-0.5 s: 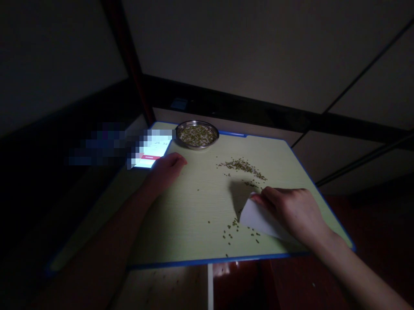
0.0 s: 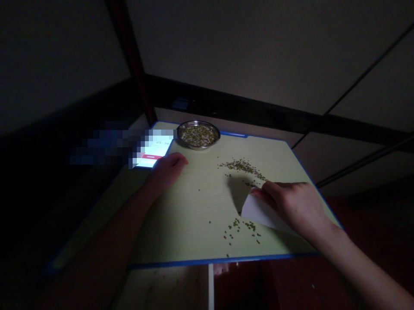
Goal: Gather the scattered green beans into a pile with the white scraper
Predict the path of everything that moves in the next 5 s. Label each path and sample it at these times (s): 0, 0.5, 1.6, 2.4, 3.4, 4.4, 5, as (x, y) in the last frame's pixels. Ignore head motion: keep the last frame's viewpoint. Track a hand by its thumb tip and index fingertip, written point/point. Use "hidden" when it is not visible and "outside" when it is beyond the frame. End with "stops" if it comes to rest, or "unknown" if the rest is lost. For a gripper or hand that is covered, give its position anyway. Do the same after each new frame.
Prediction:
white plastic scraper: (264, 213) (262, 211) (276, 221) (272, 212) (250, 212) (261, 197) (245, 207)
right hand: (257, 193)/(269, 197) (254, 193)/(266, 197) (276, 199)/(256, 191) (270, 185)/(254, 183) (259, 210)/(250, 220) (268, 187)/(261, 185) (251, 196)/(244, 196)

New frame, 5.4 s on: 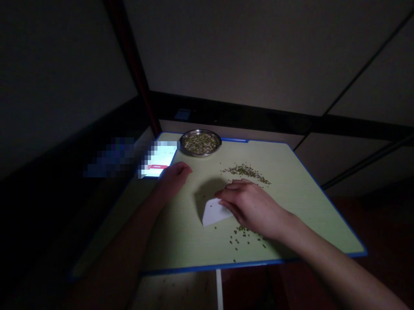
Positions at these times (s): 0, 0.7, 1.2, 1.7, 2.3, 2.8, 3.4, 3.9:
white plastic scraper: (219, 211) (260, 202) (309, 214) (300, 217) (208, 186) (194, 211) (199, 214) (215, 238)
right hand: (225, 204)/(217, 208) (272, 194)/(262, 191) (326, 211)/(325, 210) (312, 216)/(314, 210) (227, 189)/(216, 192) (210, 204)/(197, 212) (212, 209)/(203, 209) (222, 226)/(218, 231)

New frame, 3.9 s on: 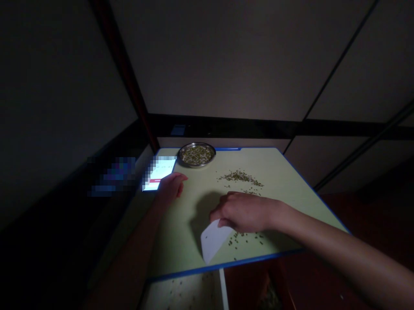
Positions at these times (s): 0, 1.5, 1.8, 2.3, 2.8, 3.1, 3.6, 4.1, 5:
white plastic scraper: (215, 239) (249, 237) (249, 237) (249, 237) (258, 217) (292, 189) (288, 195) (282, 188) (251, 176)
small batch of green beans: (245, 239) (255, 254) (257, 254) (256, 254) hidden hidden hidden hidden hidden
large batch of green beans: (241, 178) (241, 178) (241, 178) (241, 178) (241, 178) (241, 178) (241, 178) (241, 178) (235, 188)
right hand: (221, 227)/(218, 232) (250, 224)/(249, 228) (251, 225)/(249, 228) (251, 225)/(247, 228) (262, 210)/(257, 209) (295, 181)/(293, 181) (290, 185)/(291, 184) (285, 178)/(287, 178) (253, 165)/(254, 166)

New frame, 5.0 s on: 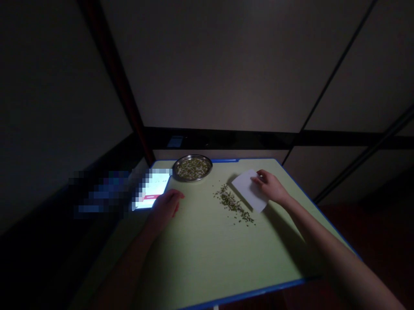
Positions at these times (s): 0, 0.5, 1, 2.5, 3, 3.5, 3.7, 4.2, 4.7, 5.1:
white plastic scraper: (250, 189) (245, 197) (267, 191) (263, 186) (269, 191) (262, 192) (259, 192) (250, 197) (252, 198) (254, 198)
right hand: (252, 178)/(253, 179) (247, 186)/(249, 184) (268, 180)/(271, 180) (271, 175)/(273, 180) (274, 179)/(276, 183) (266, 181)/(270, 185) (262, 180)/(266, 183) (252, 183)/(255, 187) (254, 184)/(255, 190) (256, 184)/(256, 191)

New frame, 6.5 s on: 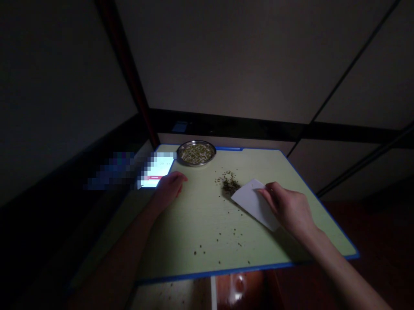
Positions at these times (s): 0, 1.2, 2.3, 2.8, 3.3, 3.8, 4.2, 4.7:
white plastic scraper: (257, 203) (265, 192) (236, 192) (250, 195) (270, 186) (241, 179) (232, 182) (260, 186)
large batch of green beans: (232, 188) (232, 188) (227, 196) (232, 196) (235, 195) (233, 199) (233, 202) (235, 194)
right hand: (261, 194)/(265, 195) (270, 177)/(270, 181) (245, 177)/(246, 181) (258, 181)/(260, 186) (279, 175)/(279, 181) (251, 167)/(252, 172) (241, 170)/(243, 174) (268, 175)/(270, 181)

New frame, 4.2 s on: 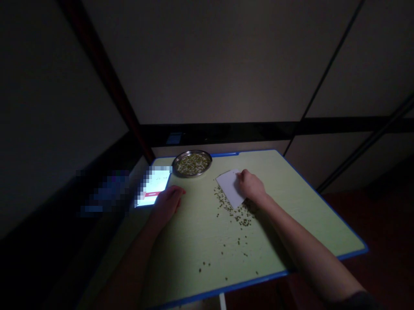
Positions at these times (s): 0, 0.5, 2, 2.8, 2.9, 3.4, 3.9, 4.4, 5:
white plastic scraper: (232, 188) (260, 188) (244, 167) (258, 172) (260, 173) (275, 181) (284, 171) (282, 202) (284, 239)
large batch of green beans: (235, 209) (236, 200) stops
right hand: (239, 175)/(242, 179) (267, 176)/(269, 181) (251, 160)/(252, 154) (266, 168)/(266, 161) (269, 169)/(269, 161) (286, 176)/(285, 167) (296, 169)/(292, 166) (306, 214)/(287, 204) (316, 239)/(289, 238)

